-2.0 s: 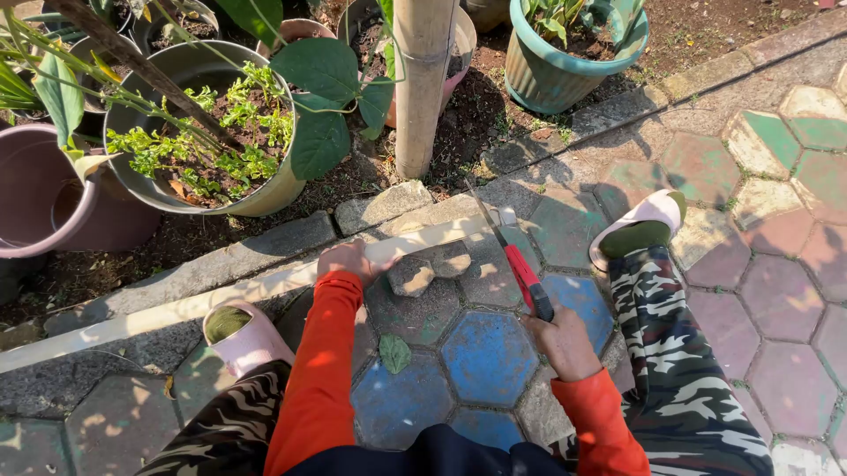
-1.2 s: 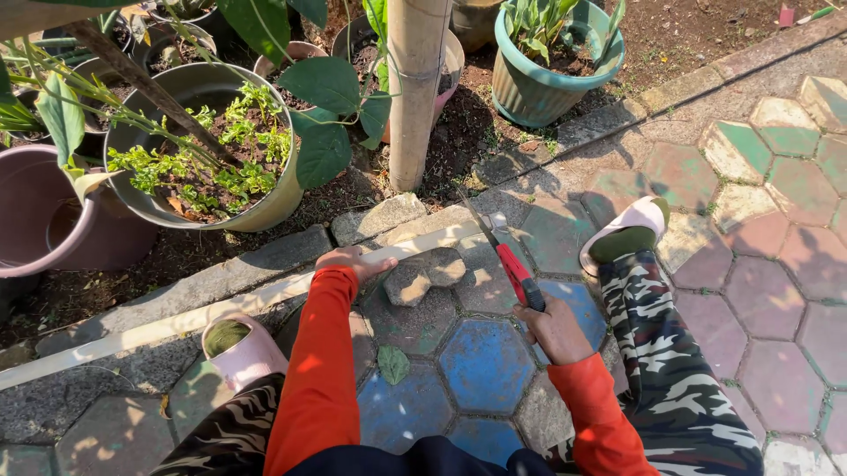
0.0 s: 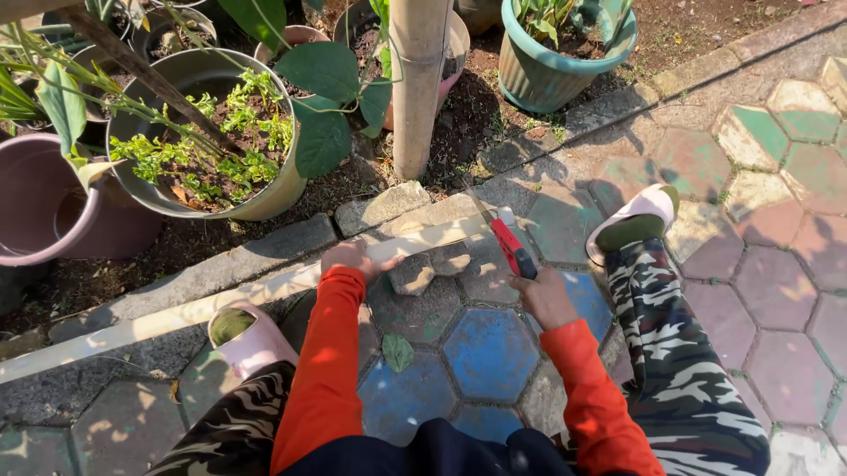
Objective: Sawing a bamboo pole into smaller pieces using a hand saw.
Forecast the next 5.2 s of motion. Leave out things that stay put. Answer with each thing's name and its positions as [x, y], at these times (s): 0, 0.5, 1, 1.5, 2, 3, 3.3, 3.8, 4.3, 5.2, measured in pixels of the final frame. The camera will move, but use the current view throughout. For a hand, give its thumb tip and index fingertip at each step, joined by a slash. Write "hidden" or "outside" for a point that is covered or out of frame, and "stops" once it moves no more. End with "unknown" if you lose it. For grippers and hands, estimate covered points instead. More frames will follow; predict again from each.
hand saw with red and black handle: [503, 234] [506, 235] [499, 236] [505, 245] [503, 249] [506, 253] [507, 275] [517, 276] [525, 280] [509, 259]
long pale split bamboo pole: [258, 291] [247, 301] [255, 293] [253, 309] [247, 311] [243, 306] [241, 312] [245, 306] [247, 304] [270, 313]
left hand: [406, 265]/[363, 258] [400, 268]/[361, 256] [400, 270]/[362, 263] [403, 263]/[360, 271] [401, 261]/[357, 265] [398, 264]/[357, 262] [396, 262]/[355, 264] [396, 263]/[357, 265] [400, 261]/[356, 269] [393, 252]/[361, 269]
right hand: [513, 287]/[517, 296] [511, 285]/[512, 288] [508, 295]/[520, 308] [509, 289]/[517, 297] [508, 288]/[519, 298] [509, 295]/[522, 308] [515, 324]/[522, 333] [525, 323]/[533, 328] [530, 338]/[541, 343] [514, 308]/[524, 313]

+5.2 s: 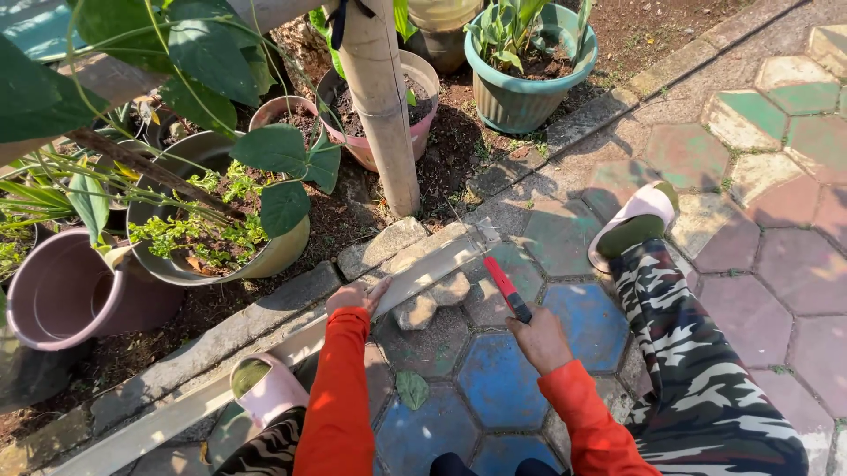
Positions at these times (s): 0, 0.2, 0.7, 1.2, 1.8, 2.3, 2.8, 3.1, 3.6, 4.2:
left hand: [392, 281]/[365, 301] [387, 288]/[370, 291] [394, 288]/[368, 293] [408, 255]/[387, 267] [440, 239]/[421, 256] [449, 243]/[423, 253] [446, 245]/[422, 251] [423, 271]/[440, 246] [432, 262]/[436, 248] [441, 251]/[432, 244]

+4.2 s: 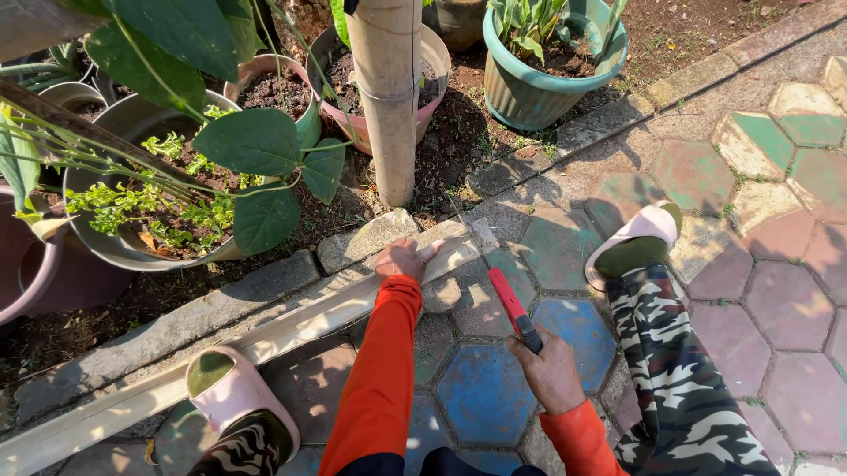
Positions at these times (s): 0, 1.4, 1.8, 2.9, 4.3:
hand saw with red and black handle: [503, 284] [530, 302] [526, 305] [518, 298] [481, 261]
long pale split bamboo pole: [262, 345] [340, 296] [347, 285] [250, 339] [278, 322]
left hand: [438, 254]/[428, 244] [431, 238]/[400, 242] [345, 263]/[327, 271] [362, 304]/[325, 278] [381, 289]/[336, 301]
right hand: [510, 339]/[517, 346] [526, 357]/[533, 361] [527, 362]/[534, 360] [515, 350]/[519, 356] [491, 310]/[506, 318]

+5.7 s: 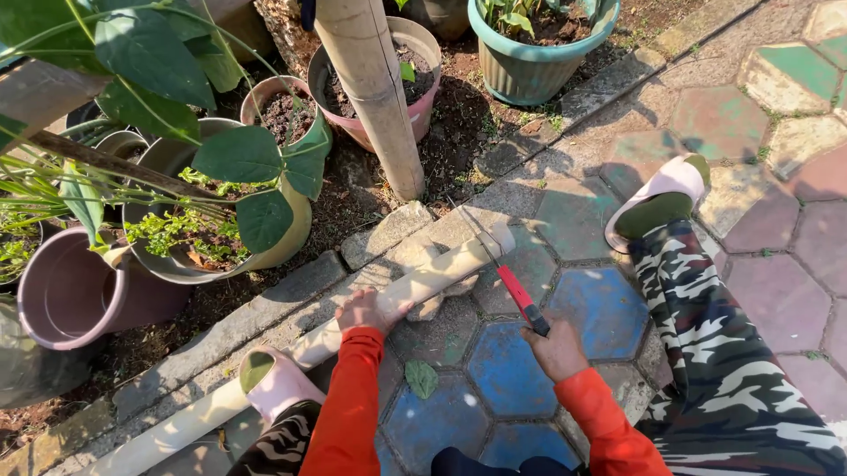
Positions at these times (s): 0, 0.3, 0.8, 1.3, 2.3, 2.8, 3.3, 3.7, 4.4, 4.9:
hand saw with red and black handle: [508, 278] [506, 272] [487, 267] [494, 278] [476, 268] [484, 260] [512, 314] [520, 328] [480, 268] [468, 236]
long pale split bamboo pole: [304, 350] [310, 352] [299, 352] [292, 352] [288, 366] [282, 354] [271, 357] [281, 357] [282, 349] [282, 340]
left hand: [415, 306]/[373, 296] [416, 300]/[373, 284] [431, 287]/[388, 248] [451, 269]/[408, 238] [448, 278]/[409, 246] [453, 277]/[414, 243] [449, 273]/[409, 241] [447, 277]/[409, 242] [447, 268]/[413, 236] [441, 260]/[409, 232]
right hand: [523, 330]/[532, 328] [518, 317]/[527, 318] [498, 311]/[507, 309] [511, 335]/[522, 334] [489, 304]/[498, 303] [489, 312]/[493, 306] [532, 379]/[542, 378] [539, 393]/[549, 395] [497, 318]/[502, 312] [483, 287]/[485, 278]

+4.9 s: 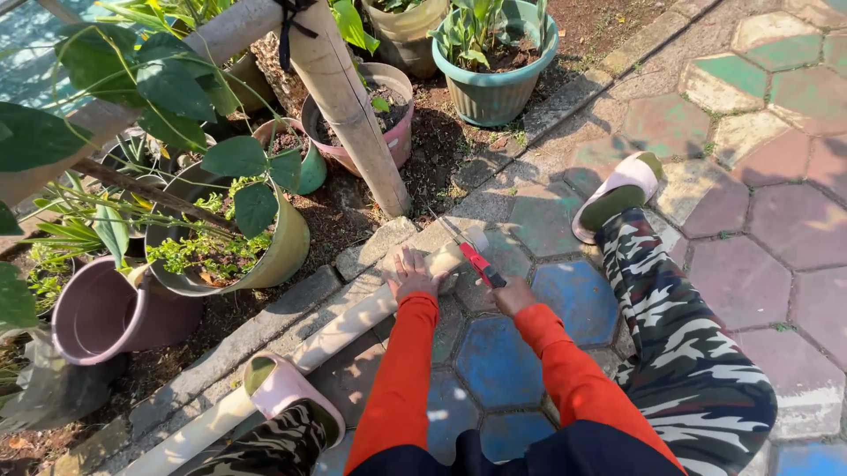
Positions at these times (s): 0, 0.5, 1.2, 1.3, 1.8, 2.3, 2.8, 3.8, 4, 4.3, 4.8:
hand saw with red and black handle: [470, 253] [482, 271] [490, 278] [489, 279] [517, 320] [483, 287] [497, 291] [481, 264] [484, 265] [477, 253] [519, 314]
right hand: [487, 298]/[488, 290] [494, 319]/[501, 312] [508, 329]/[517, 324] [507, 330]/[517, 328] [539, 380]/[548, 377] [500, 327]/[507, 318] [504, 332]/[510, 330] [498, 294]/[503, 292] [495, 308]/[502, 304] [491, 304]/[505, 304] [542, 370]/[555, 371]

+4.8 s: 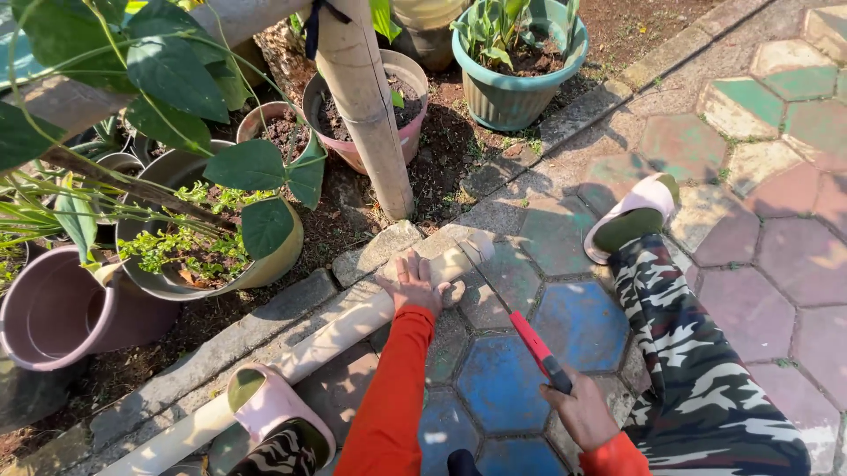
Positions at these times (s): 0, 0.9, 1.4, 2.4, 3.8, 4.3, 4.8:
hand saw with red and black handle: [521, 324] [480, 271] [470, 256] [501, 302] [504, 301] [476, 259] [478, 272]
long pale split bamboo pole: [299, 358] [297, 341] [297, 356] [291, 356] [294, 351] [290, 352] [286, 362]
right hand: [543, 383]/[555, 384] [495, 325]/[506, 325] [484, 300]/[490, 295] [521, 357]/[530, 353] [526, 361]/[534, 357] [492, 316]/[499, 310] [497, 329]/[503, 322]

